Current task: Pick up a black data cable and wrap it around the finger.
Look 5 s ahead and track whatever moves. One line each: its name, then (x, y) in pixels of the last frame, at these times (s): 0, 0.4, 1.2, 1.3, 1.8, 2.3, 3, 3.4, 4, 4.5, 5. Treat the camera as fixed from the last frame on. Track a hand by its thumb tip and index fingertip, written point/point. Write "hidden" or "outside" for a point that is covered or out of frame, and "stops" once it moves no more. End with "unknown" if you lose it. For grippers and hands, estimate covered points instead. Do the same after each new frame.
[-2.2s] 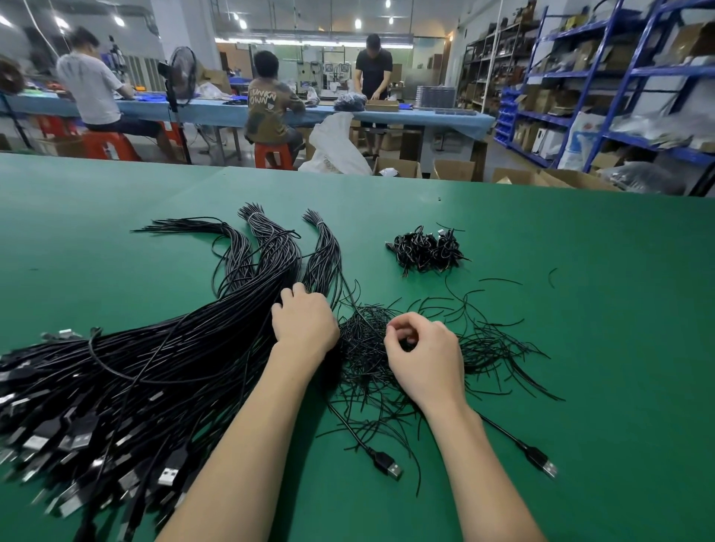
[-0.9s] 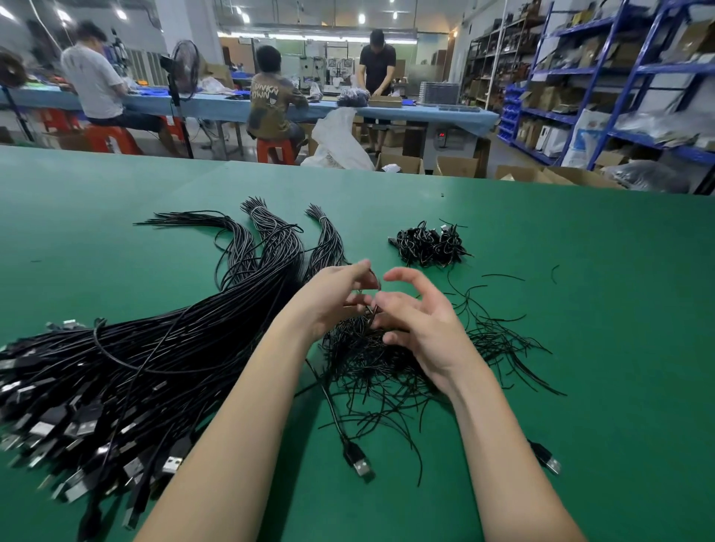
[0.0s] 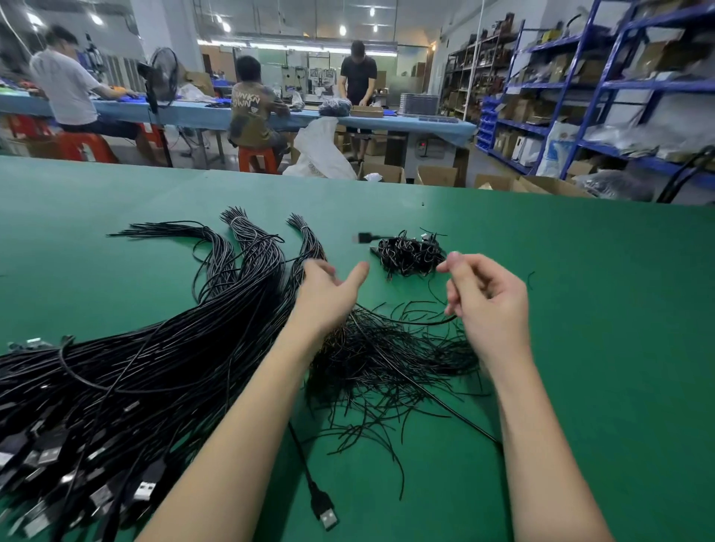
black USB data cable: (419, 322) (372, 315) (372, 315) (363, 309) (354, 281) (363, 304) (372, 306) (370, 292) (383, 301) (389, 312) (396, 308)
left hand: (368, 258)/(343, 272) (356, 238)/(401, 240) (396, 245)/(440, 289) (377, 238)/(417, 264) (340, 217)/(395, 222) (373, 252)/(412, 279) (383, 246)/(440, 299) (367, 244)/(410, 275) (397, 264)/(416, 261) (413, 296)/(429, 302) (424, 301)/(432, 316)
right hand: (449, 257)/(435, 272) (382, 326)/(382, 347) (391, 253)/(406, 268) (380, 248)/(388, 268) (371, 306)/(408, 346) (384, 253)/(400, 262) (415, 320)/(426, 329) (399, 268)/(384, 265) (396, 289)/(398, 286) (411, 264)/(414, 259) (373, 268)/(406, 289)

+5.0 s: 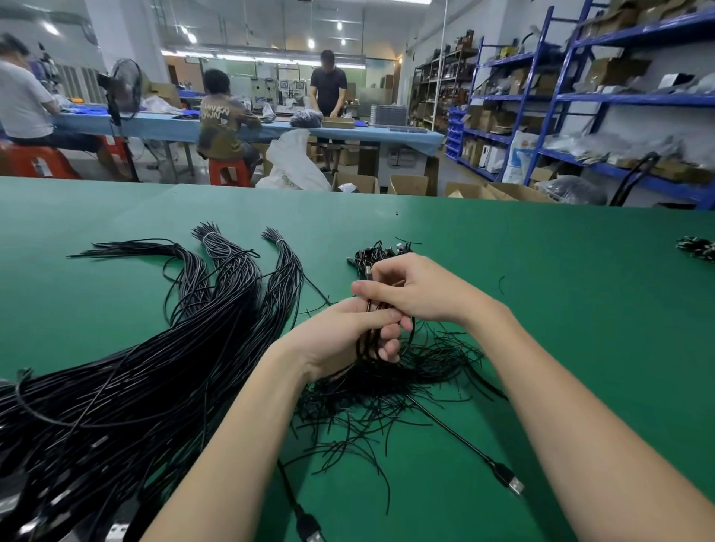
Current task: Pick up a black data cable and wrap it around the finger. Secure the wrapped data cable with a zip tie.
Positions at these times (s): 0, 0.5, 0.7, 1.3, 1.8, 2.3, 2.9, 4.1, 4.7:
black USB data cable: (374, 322) (384, 325) (378, 322) (393, 304) (395, 307) (369, 305) (366, 310) (391, 311) (405, 318)
thin black twist tie: hidden hidden hidden hidden hidden hidden (412, 301) (389, 313) (401, 313)
left hand: (401, 314)/(409, 328) (399, 288)/(420, 298) (395, 296)/(398, 311) (388, 299)/(397, 311) (404, 301)/(386, 310) (379, 303)/(381, 304) (373, 308)/(373, 310) (390, 318)/(391, 317) (401, 324)/(402, 323)
right hand: (350, 284)/(383, 302) (354, 273)/(380, 291) (354, 272)/(385, 290) (385, 280)/(410, 305) (402, 261)/(420, 291) (398, 310)/(402, 322) (423, 311)/(418, 312) (401, 330)/(394, 317) (402, 323)/(401, 328)

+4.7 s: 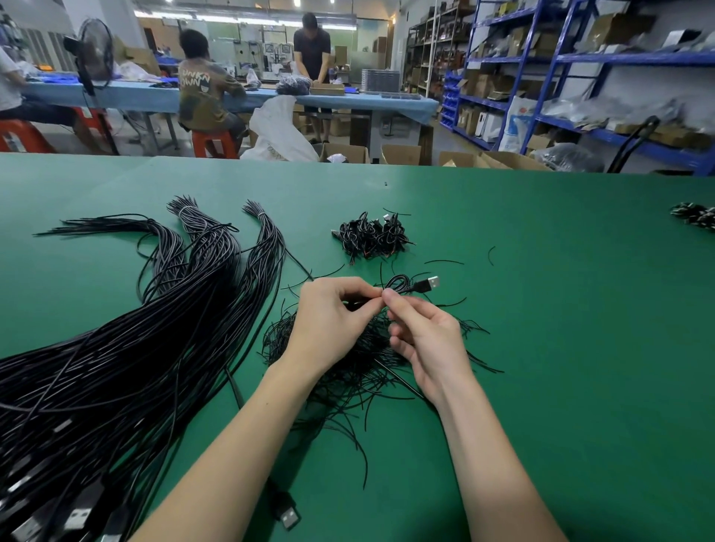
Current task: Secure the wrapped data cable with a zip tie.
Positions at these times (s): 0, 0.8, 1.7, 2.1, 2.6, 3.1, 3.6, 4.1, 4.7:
black USB data cable: (387, 291) (389, 289) (383, 279) (389, 291) (387, 325) (372, 295) (380, 292) (379, 297) (378, 286)
thin black twist tie: (382, 285) (383, 285) (383, 289) (390, 297) (385, 312) (372, 281) (388, 283) (385, 286) (381, 283)
left hand: (382, 296)/(384, 296) (387, 301)/(385, 294) (380, 279)/(385, 274) (384, 290)/(394, 287) (386, 321)/(383, 319) (377, 295)/(367, 285) (382, 292)/(391, 286) (375, 283)/(380, 278) (379, 289)/(385, 288)
right hand: (383, 296)/(382, 301) (387, 300)/(384, 299) (389, 297)/(377, 295) (390, 305)/(379, 305) (382, 309)/(384, 310) (381, 289)/(379, 286) (384, 285)/(389, 295) (388, 288)/(390, 296) (385, 282)/(386, 286)

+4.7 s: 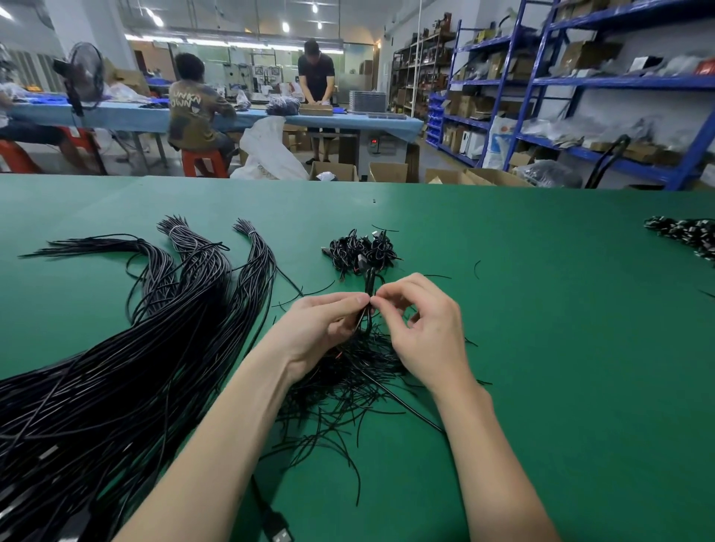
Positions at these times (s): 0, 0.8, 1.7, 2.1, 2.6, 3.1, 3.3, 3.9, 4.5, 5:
thin black twist tie: (371, 298) (369, 299) (365, 302) (369, 302) (366, 309) (379, 312) (366, 302) (368, 309) stops
left hand: (369, 304)/(374, 303) (368, 297)/(366, 301) (363, 305)/(362, 297) (364, 301)/(359, 297) (366, 306)/(365, 304) (375, 313)/(372, 300) (363, 302)/(359, 299) (366, 308)/(361, 304) (367, 306)/(366, 302) (368, 308)/(367, 304)
right hand: (375, 297)/(376, 302) (370, 302)/(371, 303) (368, 301)/(369, 305) (378, 310)/(378, 302) (368, 315)/(369, 305) (376, 319)/(375, 317) (368, 303)/(375, 298) (369, 312)/(365, 321) (373, 311)/(373, 310) (372, 311)/(372, 317)

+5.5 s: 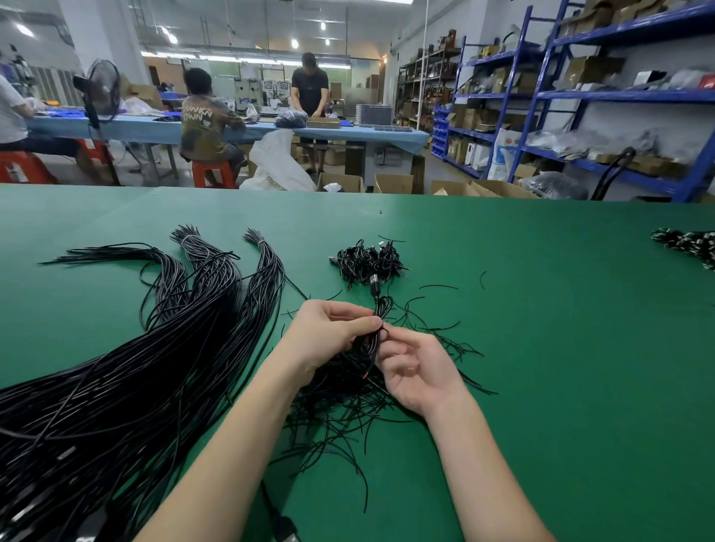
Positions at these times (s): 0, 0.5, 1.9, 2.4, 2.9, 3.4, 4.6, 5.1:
black USB data cable: (378, 322) (364, 317) (377, 310) (365, 312) (356, 302) (366, 319) (366, 265) (366, 265)
thin black twist tie: (382, 325) (369, 317) (383, 311) (370, 309) (362, 305) (367, 318) hidden hidden
left hand: (380, 320)/(376, 316) (368, 318)/(369, 318) (382, 312)/(379, 301) (369, 309)/(371, 305) (363, 299)/(357, 292) (345, 300)/(345, 293) (347, 302)/(350, 304) (347, 306)/(350, 310)
right hand: (378, 331)/(374, 328) (371, 323)/(372, 320) (380, 317)/(381, 323) (375, 313)/(376, 309) (363, 312)/(356, 316) (372, 321)/(371, 319) (388, 295)/(382, 288) (370, 329)/(364, 328)

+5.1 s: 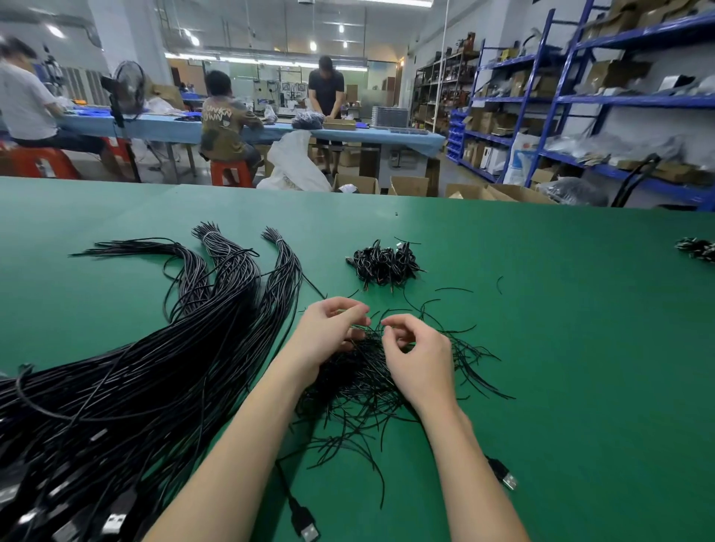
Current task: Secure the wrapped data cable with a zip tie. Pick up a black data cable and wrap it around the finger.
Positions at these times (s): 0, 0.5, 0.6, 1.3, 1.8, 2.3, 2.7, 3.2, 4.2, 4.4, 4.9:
black USB data cable: hidden hidden hidden hidden hidden (301, 308) (321, 299) (384, 289) (380, 316) (393, 289) (365, 328)
left hand: (365, 305)/(368, 309) (350, 316)/(350, 323) (353, 320)/(353, 326) (295, 331)/(287, 319) (289, 342)/(286, 342) (305, 309)/(299, 311) (316, 290)/(315, 292) (386, 318)/(383, 334) (318, 253)/(368, 267) (318, 260)/(362, 277) (295, 241)/(350, 240)
right hand: (388, 329)/(381, 328) (363, 346)/(367, 345) (362, 349)/(364, 346) (368, 353)/(369, 353) (368, 356)/(367, 355) (369, 354)/(367, 355) (328, 337)/(331, 327) (409, 281)/(404, 277) (393, 315)/(396, 328) (413, 265)/(439, 303) (396, 341)/(403, 371)

